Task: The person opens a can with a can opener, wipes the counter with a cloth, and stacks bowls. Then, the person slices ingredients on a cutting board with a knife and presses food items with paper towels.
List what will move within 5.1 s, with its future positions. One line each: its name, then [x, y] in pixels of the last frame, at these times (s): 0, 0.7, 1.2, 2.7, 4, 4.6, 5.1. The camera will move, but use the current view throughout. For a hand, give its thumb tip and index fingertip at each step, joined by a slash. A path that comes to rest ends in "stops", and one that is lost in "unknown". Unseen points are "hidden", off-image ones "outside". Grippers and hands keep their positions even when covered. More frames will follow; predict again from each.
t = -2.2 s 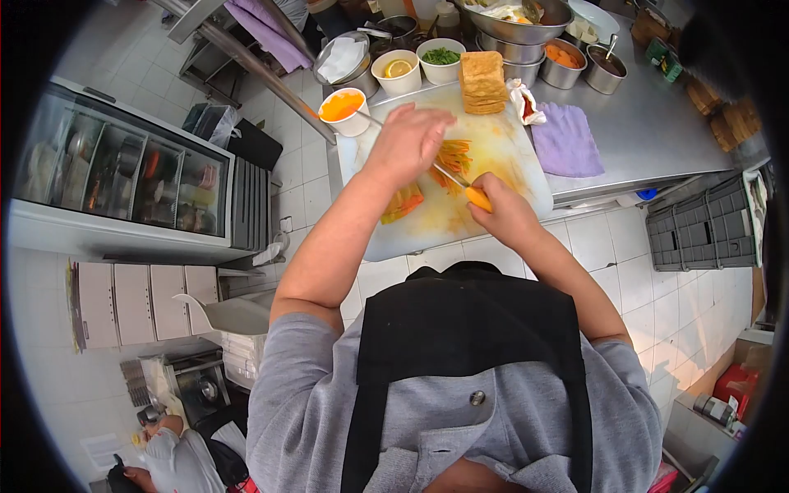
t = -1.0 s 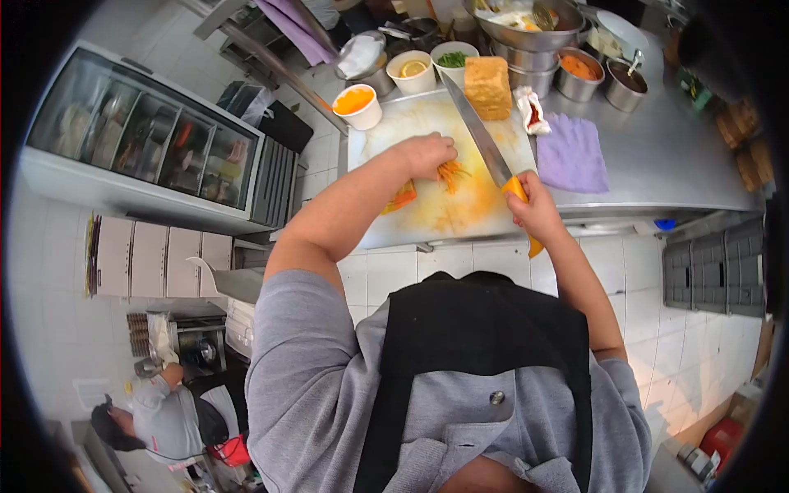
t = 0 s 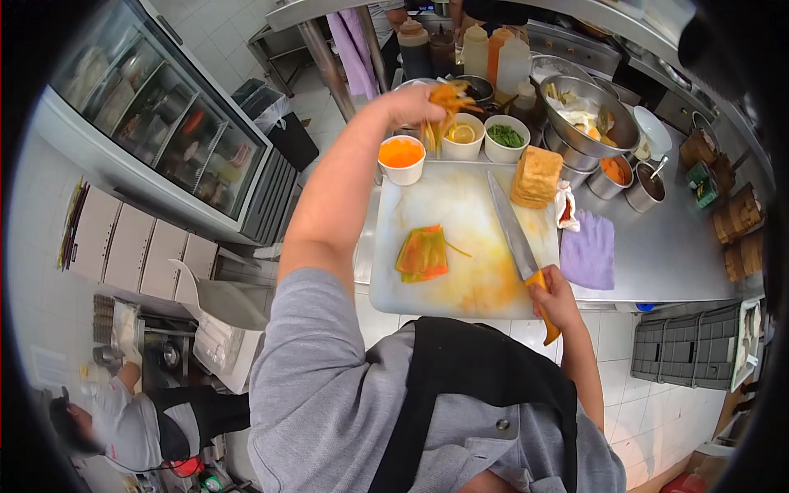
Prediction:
bunch of julienned orange-green vegetable strips: [449, 99] [425, 101] [423, 101] stops
left hand: [447, 115]/[453, 105] [421, 108]/[416, 101] [422, 106]/[416, 99] [410, 94]/[412, 83] [407, 77]/[400, 75] [416, 97]/[411, 98] [403, 87]/[396, 82]

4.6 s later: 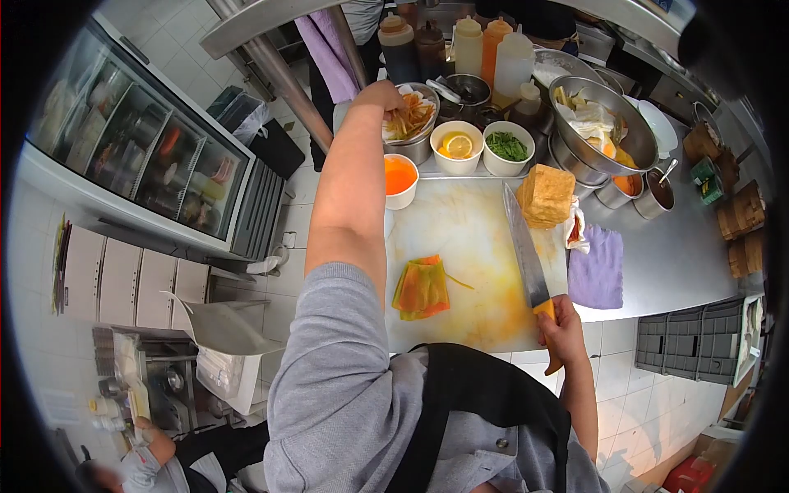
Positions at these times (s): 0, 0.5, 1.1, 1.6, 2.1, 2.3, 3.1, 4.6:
single thin vegetable strip: [460, 281] [460, 281] [460, 281] [460, 281] [460, 281] [460, 281] [460, 281] [449, 142]
left hand: [404, 105]/[397, 106] [387, 94]/[379, 89] [389, 70]/[385, 69] [414, 99]/[418, 93] [418, 103]/[425, 95] [422, 97]/[426, 91] [461, 218]/[463, 211] [447, 164]/[447, 163]

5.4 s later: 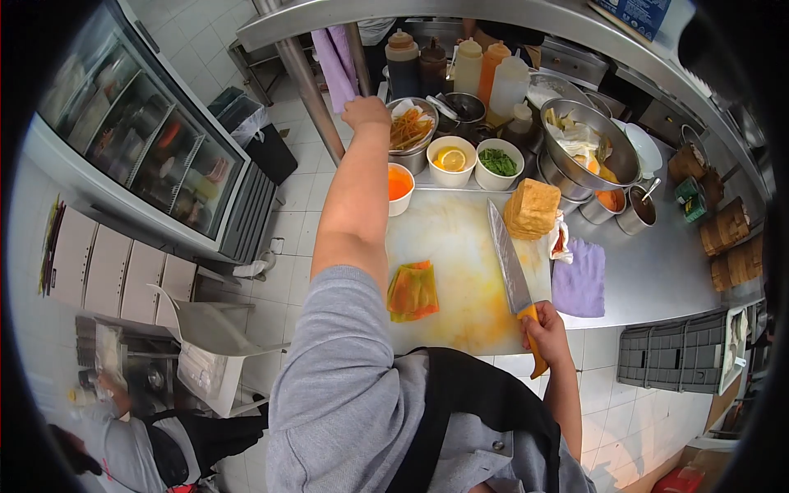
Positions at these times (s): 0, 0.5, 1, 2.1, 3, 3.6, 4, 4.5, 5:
white paper towel: hidden hidden hidden [593, 222] [451, 182] [347, 240] [364, 238] [387, 236] [389, 88]
left hand: [378, 104]/[371, 102] [391, 102]/[389, 101] [562, 141]/[564, 119] [571, 285]/[578, 285] [382, 256]/[388, 239] [301, 222]/[358, 214] [316, 229]/[374, 218] [352, 236]/[394, 226] [317, 298]/[328, 284]
right hand: [525, 315]/[528, 312] [526, 315]/[527, 312] [523, 318]/[522, 316] [607, 304]/[589, 269] [472, 172]/[455, 162] [355, 283]/[347, 247] [373, 284]/[370, 266] [394, 267]/[388, 239] [409, 118]/[381, 101]

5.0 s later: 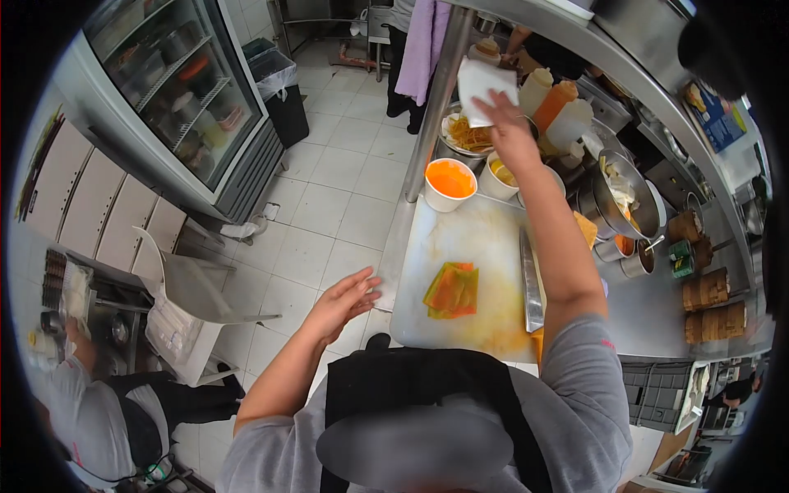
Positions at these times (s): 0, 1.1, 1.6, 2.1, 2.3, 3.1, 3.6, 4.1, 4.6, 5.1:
chef's knife with yellow handle: [533, 299] [533, 299] hidden hidden hidden hidden [532, 297] [524, 289] stops
stack of thin orange-green vegetable slices: [452, 290] [452, 290] [452, 290] [452, 290] [452, 290] [452, 290] [452, 290] [454, 289] [462, 288] [492, 278]
white paper towel: [486, 91] [473, 116] [478, 119] [480, 121] [479, 124] stops
left hand: [364, 281]/[371, 267] [385, 142]/[388, 140] [471, 105]/[488, 103] [462, 142]/[489, 126] [460, 141]/[486, 118] [467, 122]/[489, 108] [361, 197]/[362, 188] [458, 290]/[427, 254] [463, 293]/[443, 266] [491, 284]/[477, 241]
right hand: [496, 125]/[478, 101] [475, 136]/[473, 130] [473, 131]/[477, 133] [473, 147]/[476, 136] [470, 147]/[479, 132] [479, 139]/[477, 128] [526, 323]/[530, 314] [520, 331]/[545, 306] [523, 324]/[541, 303] [528, 324]/[546, 307]

